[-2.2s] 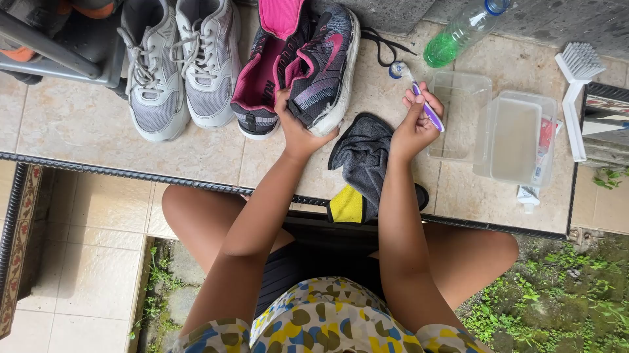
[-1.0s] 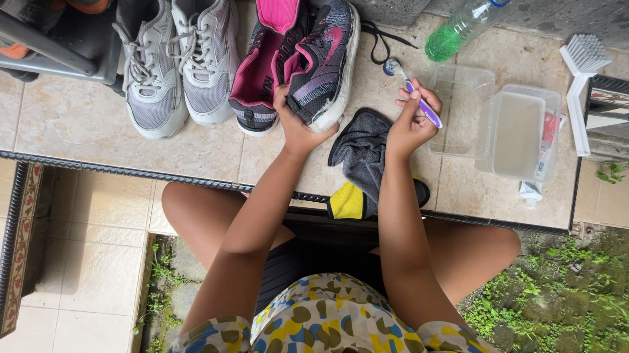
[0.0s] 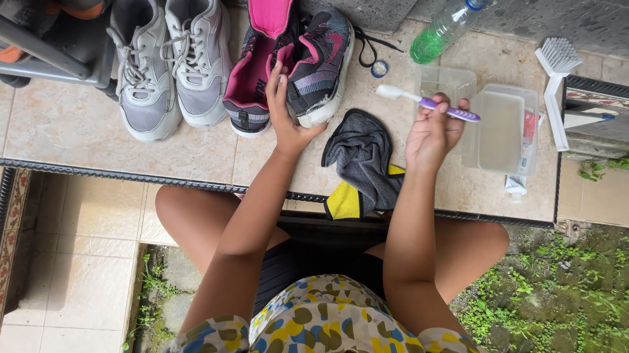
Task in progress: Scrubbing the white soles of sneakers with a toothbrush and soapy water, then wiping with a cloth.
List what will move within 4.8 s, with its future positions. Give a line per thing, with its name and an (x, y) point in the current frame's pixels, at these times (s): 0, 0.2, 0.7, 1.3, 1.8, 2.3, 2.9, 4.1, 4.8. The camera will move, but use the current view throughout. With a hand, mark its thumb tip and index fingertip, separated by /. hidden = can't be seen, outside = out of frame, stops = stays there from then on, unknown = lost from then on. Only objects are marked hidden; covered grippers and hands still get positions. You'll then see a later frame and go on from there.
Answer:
black and pink sneaker: (318, 69) (324, 69) (330, 72) stops
purple and white toothbrush: (429, 103) (379, 116) (375, 114) (384, 116) (381, 120) (389, 120) (381, 122) (385, 117) (389, 116)
left hand: (328, 120)/(284, 75) (333, 127)/(293, 79) (342, 125)/(314, 85) (343, 125)/(316, 84) (345, 127)/(323, 88) stops
right hand: (441, 106)/(459, 99) (391, 113)/(402, 106) (391, 110)/(397, 94) (403, 109)/(408, 103) (396, 115)/(402, 108) (407, 116)/(413, 109) (396, 117)/(400, 111) (408, 114)/(411, 109) (412, 112)/(417, 106)

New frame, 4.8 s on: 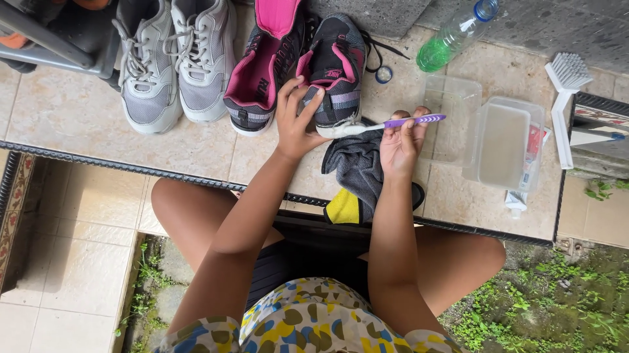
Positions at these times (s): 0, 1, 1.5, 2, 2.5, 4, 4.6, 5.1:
purple and white toothbrush: (390, 124) (376, 128) (384, 123) (387, 124) (390, 123) (373, 125) (376, 127) (380, 125)
right hand: (413, 121)/(419, 115) (394, 123)/(398, 117) (403, 120)/(409, 112) (408, 122)/(413, 114) (413, 119)/(418, 113) (387, 121)/(392, 114) (390, 121)/(396, 114) (397, 120)/(401, 113)

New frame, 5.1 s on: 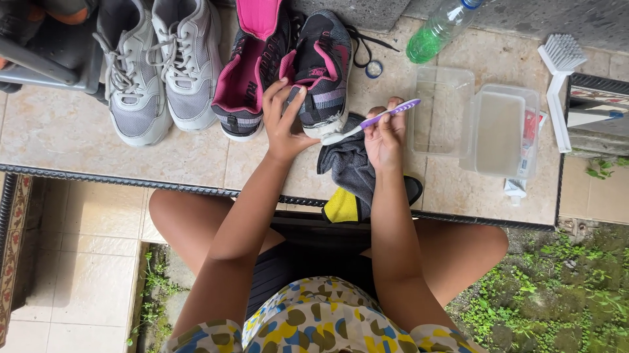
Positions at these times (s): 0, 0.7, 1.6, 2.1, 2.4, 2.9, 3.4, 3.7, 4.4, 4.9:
black and pink sneaker: (321, 75) (318, 76) (320, 74) (323, 75) (320, 75) (316, 74) (315, 74) (309, 74) (307, 75) (304, 82)
purple and white toothbrush: (371, 122) (367, 123) (374, 120) (374, 121) (375, 120) (368, 116) (374, 105) (365, 104) (374, 89) (373, 99)
left hand: (333, 134)/(305, 91) (334, 135)/(303, 90) (336, 131)/(305, 89) (334, 134)/(309, 91) (336, 132)/(308, 91) (328, 131)/(290, 83) (325, 131)/(276, 83) (324, 131)/(268, 94) (320, 132)/(264, 98) (332, 140)/(270, 123)
right hand: (387, 115)/(392, 108) (384, 117)/(388, 107) (393, 114)/(397, 107) (391, 115)/(396, 107) (392, 114)/(397, 106) (386, 107)/(388, 92) (392, 106)/(393, 99) (382, 103)/(384, 105) (387, 100)/(390, 108) (388, 105)/(394, 107)

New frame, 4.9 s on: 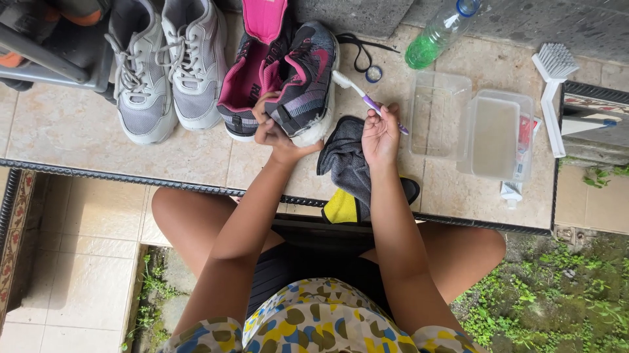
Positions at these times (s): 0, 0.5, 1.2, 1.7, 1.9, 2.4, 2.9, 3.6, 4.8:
black and pink sneaker: (304, 83) (322, 84) (344, 73) (342, 69) (338, 71) (333, 78) (324, 77) (335, 73) (331, 65)
purple and white toothbrush: (371, 102) (406, 108) (440, 116) (441, 113) (442, 115) (405, 97) (393, 97) (406, 96) (409, 112)
left hand: (330, 140)/(270, 122) (349, 134)/(310, 111) (356, 127)/(345, 69) (353, 107)/(350, 65) (347, 106)/(329, 60) (348, 121)/(336, 86) (343, 121)/(323, 84) (352, 118)/(336, 76) (347, 103)/(336, 71)
right hand: (386, 108)/(391, 110) (420, 115)/(425, 117) (439, 115)/(439, 112) (445, 113)/(442, 109) (445, 114)/(444, 111) (401, 104)/(404, 102) (388, 101)/(389, 101) (402, 98)/(401, 99) (418, 107)/(426, 105)

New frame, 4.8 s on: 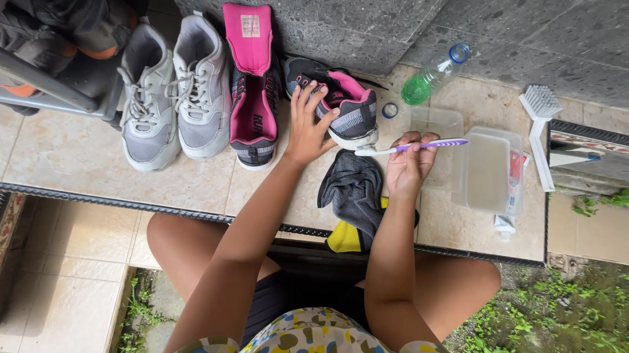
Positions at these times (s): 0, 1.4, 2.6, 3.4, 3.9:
right hand: (418, 143)/(425, 141) (432, 138)/(434, 135) (409, 136)/(414, 137) (409, 136)/(413, 136) (415, 137)/(418, 135)

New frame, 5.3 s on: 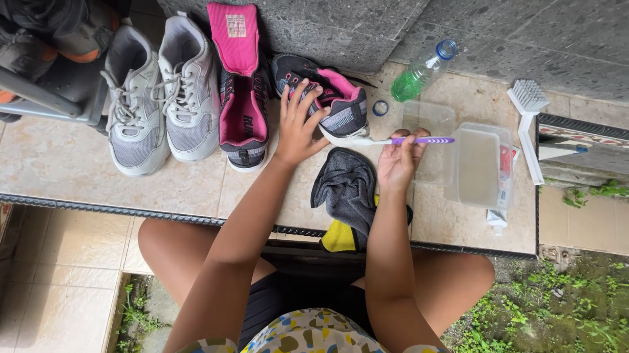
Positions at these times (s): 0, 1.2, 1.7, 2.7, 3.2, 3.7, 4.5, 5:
left hand: (342, 131)/(331, 109) (341, 133)/(327, 109) (344, 134)/(333, 111) (342, 137)/(325, 113) (342, 137)/(321, 112) (341, 138)/(321, 112) (342, 140)/(320, 112) (340, 140)/(314, 112)
right hand: (415, 137)/(418, 136) (404, 136)/(408, 134) (412, 136)/(415, 135) (418, 136)/(419, 133) (412, 135)/(412, 131) (413, 132)/(414, 130) (406, 131)/(407, 127) (403, 131)/(404, 127)

